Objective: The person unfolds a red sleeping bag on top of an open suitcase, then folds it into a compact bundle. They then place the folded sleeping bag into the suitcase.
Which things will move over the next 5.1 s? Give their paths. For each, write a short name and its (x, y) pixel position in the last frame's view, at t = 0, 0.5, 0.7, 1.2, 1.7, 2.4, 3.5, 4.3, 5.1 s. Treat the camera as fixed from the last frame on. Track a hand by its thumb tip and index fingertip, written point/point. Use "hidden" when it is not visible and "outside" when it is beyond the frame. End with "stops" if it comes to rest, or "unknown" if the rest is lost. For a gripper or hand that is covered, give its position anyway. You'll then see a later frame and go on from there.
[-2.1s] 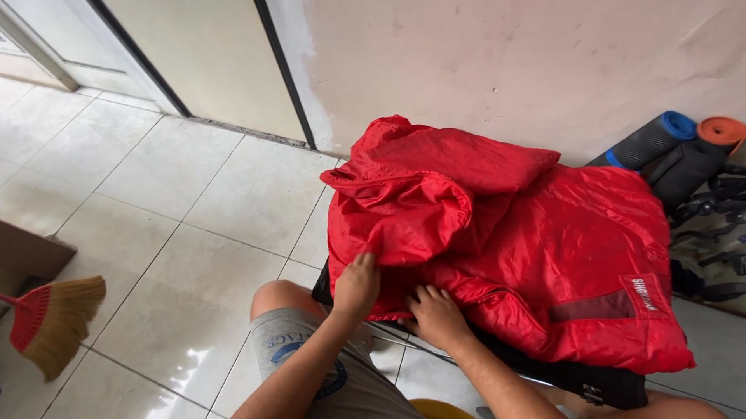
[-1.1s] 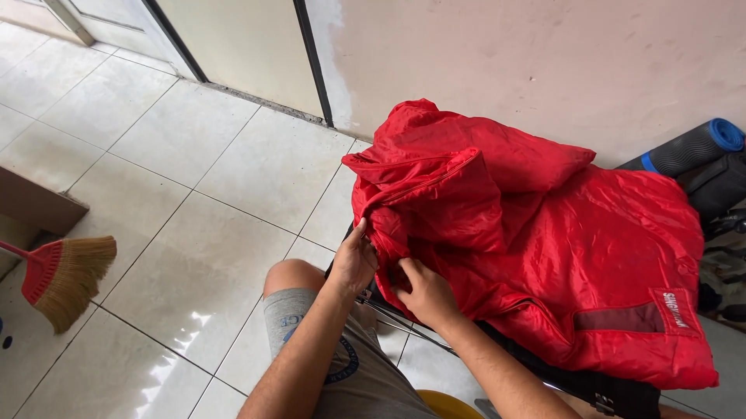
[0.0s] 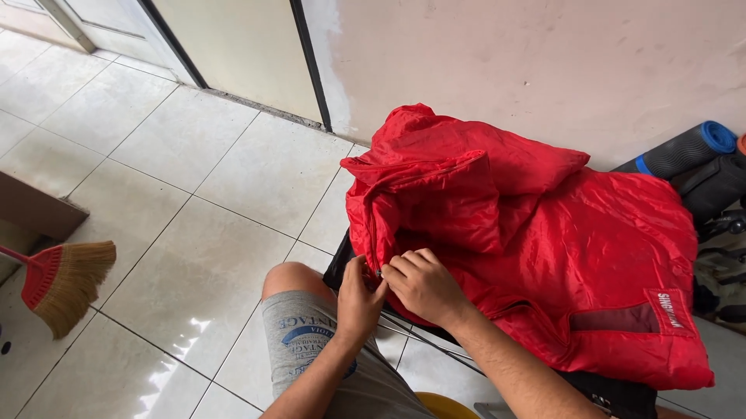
left hand: (388, 279)/(369, 259) (365, 309)/(368, 288) (387, 303)/(365, 269) (410, 295)/(409, 283) (388, 318)/(404, 308) (436, 206)/(427, 174) (464, 307)/(465, 292) (478, 301)/(481, 263) (419, 280)/(428, 265)
right hand: (389, 272)/(387, 270) (440, 215)/(439, 217) (445, 232)/(443, 234) (467, 247)/(467, 247) (512, 264)/(511, 264) (469, 322)/(467, 319) (523, 281)/(520, 283) (515, 309)/(509, 307) (550, 301)/(544, 302)

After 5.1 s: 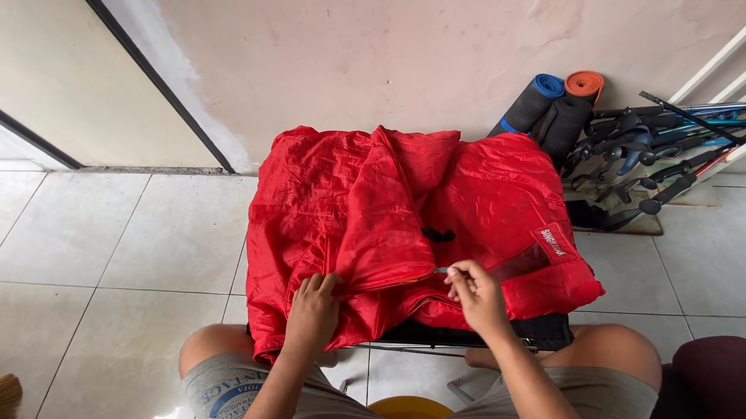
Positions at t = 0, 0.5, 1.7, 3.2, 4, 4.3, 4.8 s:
left hand: (336, 297)/(341, 280) (368, 303)/(367, 290) (383, 299)/(379, 296) (273, 292)/(273, 283) (435, 316)/(435, 311) (422, 322)/(421, 315) (419, 333)/(421, 324)
right hand: (453, 273)/(449, 276) (401, 290)/(399, 293) (402, 287)/(402, 292) (481, 252)/(479, 252) (481, 261)/(480, 266) (473, 250)/(471, 255) (477, 244)/(474, 249)

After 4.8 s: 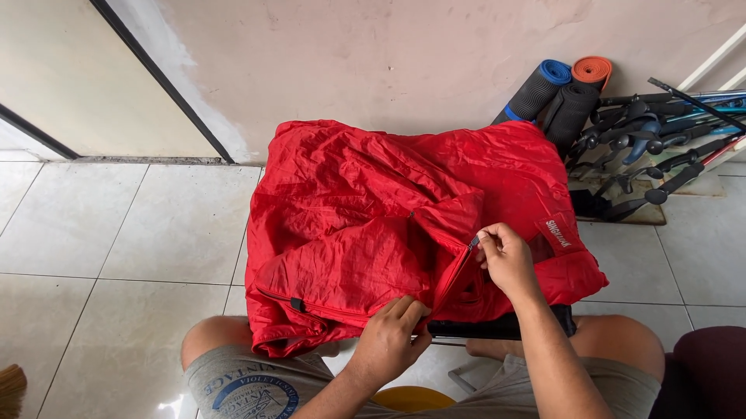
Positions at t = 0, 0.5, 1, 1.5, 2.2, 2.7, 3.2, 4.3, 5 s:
red sleeping bag with maroon lining: (410, 226) (410, 227) (414, 232) (413, 230) (414, 231) (416, 234) (415, 238) (415, 236) (426, 229)
left hand: (421, 325)/(423, 316) (415, 269)/(418, 252) (461, 278)/(471, 257) (423, 302)/(426, 295) (438, 329)/(429, 318) (435, 314)/(432, 313) (442, 307)/(444, 308) (423, 311)/(416, 306) (334, 234)/(314, 221)
right hand: (480, 236)/(478, 241) (459, 264)/(454, 261) (479, 275)/(480, 271) (558, 248)/(561, 244) (523, 257)/(521, 252) (505, 274)/(521, 256) (475, 306)/(472, 293) (455, 301)/(461, 292) (526, 246)/(523, 220)

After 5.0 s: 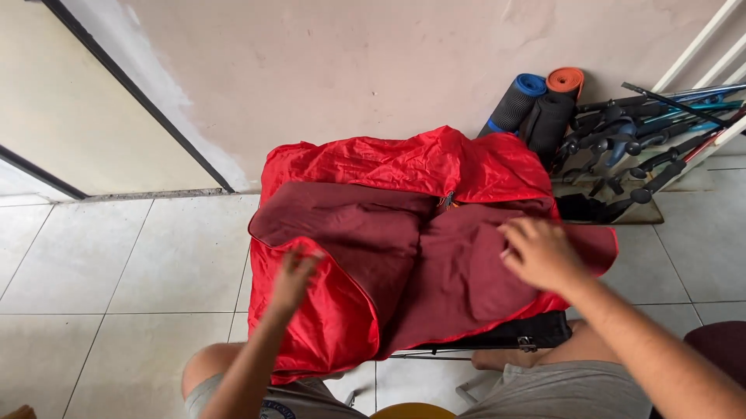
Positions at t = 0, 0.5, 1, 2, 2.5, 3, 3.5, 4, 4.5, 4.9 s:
left hand: (322, 255)/(304, 244) (369, 321)/(378, 299) (342, 349)/(349, 340) (383, 260)/(373, 256) (360, 247)/(362, 251) (225, 276)/(217, 277) (352, 295)/(353, 278) (319, 274)/(320, 262) (323, 285)/(310, 268) (300, 272)/(300, 273)
right hand: (508, 254)/(503, 229) (438, 318)/(433, 306) (428, 306)/(421, 294) (387, 298)/(384, 280) (387, 299)/(383, 278) (390, 300)/(384, 278) (388, 300)/(384, 278) (388, 301)/(385, 278) (389, 300)/(386, 277) (394, 304)/(389, 277)

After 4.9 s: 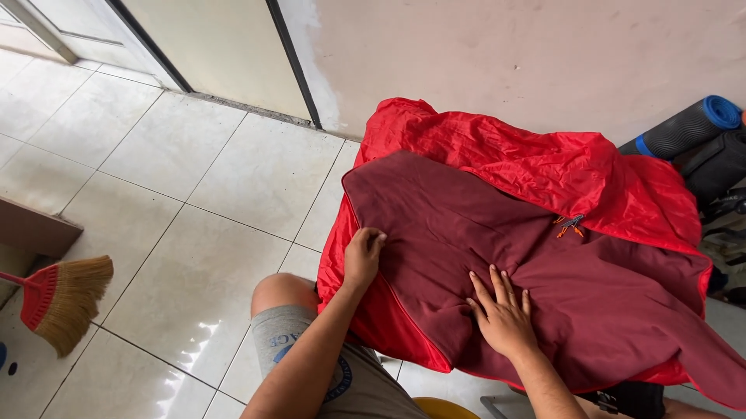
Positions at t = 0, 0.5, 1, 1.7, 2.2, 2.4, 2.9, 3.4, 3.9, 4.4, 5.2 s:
red sleeping bag with maroon lining: (519, 247) (520, 248) (514, 250) (513, 236) (511, 244) (513, 245) (507, 241) (500, 242) (495, 234) (511, 255) (491, 239)
left hand: (383, 236)/(382, 236) (337, 235)/(320, 223) (418, 293)/(428, 282) (314, 227)/(321, 195) (419, 297)/(431, 282) (361, 249)/(377, 237) (322, 225)/(320, 205) (444, 346)/(437, 278) (380, 234)/(382, 223) (342, 242)/(344, 214) (299, 177)/(307, 163)
right hand: (469, 304)/(472, 274) (469, 305)/(472, 274) (475, 336)/(480, 315) (702, 262)/(691, 242) (515, 313)/(521, 281) (554, 291)/(551, 276) (674, 269)/(699, 250) (581, 323)/(608, 293) (585, 305)/(589, 283) (645, 295)/(689, 242) (710, 288)/(665, 252)

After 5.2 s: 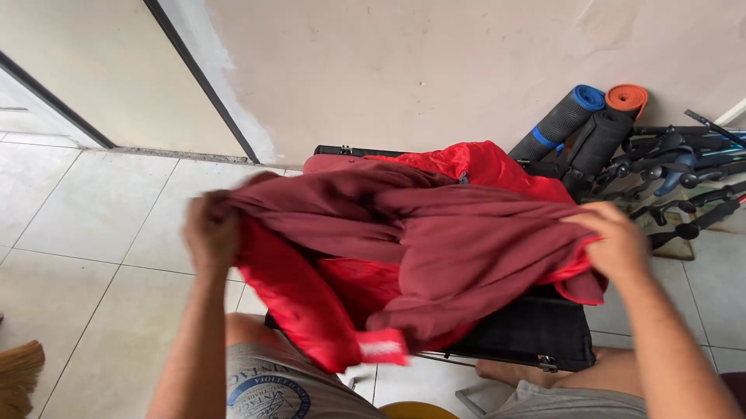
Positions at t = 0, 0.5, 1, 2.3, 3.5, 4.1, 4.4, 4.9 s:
red sleeping bag with maroon lining: (420, 239) (445, 259) (441, 262) (440, 234) (445, 261) stops
left hand: (230, 214)/(236, 200) (308, 283)/(311, 225) (299, 240)/(312, 228) (325, 272)/(318, 264) (345, 346)/(360, 339) (327, 390)/(342, 361) (373, 290)/(375, 230) (324, 225)/(335, 215)
right hand: (601, 244)/(563, 221) (523, 299)/(532, 252) (551, 304)/(543, 292) (609, 250)/(620, 231) (537, 330)/(524, 323) (564, 309)/(535, 304) (549, 330)/(584, 283) (612, 304)/(613, 292)

